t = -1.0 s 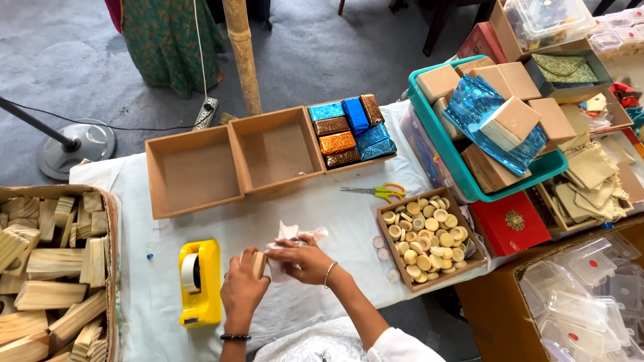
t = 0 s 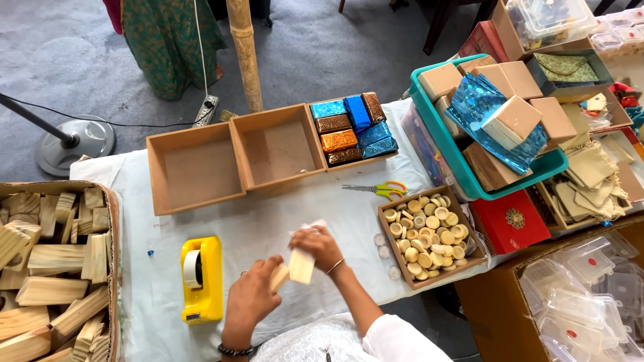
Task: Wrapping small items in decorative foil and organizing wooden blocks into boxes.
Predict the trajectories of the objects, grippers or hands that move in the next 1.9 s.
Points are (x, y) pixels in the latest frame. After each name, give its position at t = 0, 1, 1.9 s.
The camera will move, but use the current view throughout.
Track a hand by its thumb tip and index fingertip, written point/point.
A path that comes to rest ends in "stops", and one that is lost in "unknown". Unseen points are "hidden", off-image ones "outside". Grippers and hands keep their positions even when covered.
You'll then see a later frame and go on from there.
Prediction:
white cloth rag: (312, 228) (323, 234) (345, 228)
small wooden block: (279, 277) (297, 244) (280, 279)
pale wooden block: (301, 265) (305, 222) (299, 247)
left hand: (273, 294)/(277, 259) (300, 266)/(304, 231) (287, 293)/(274, 246)
right hand: (301, 249)/(294, 244) (308, 232)/(304, 224) (361, 211)/(350, 208)

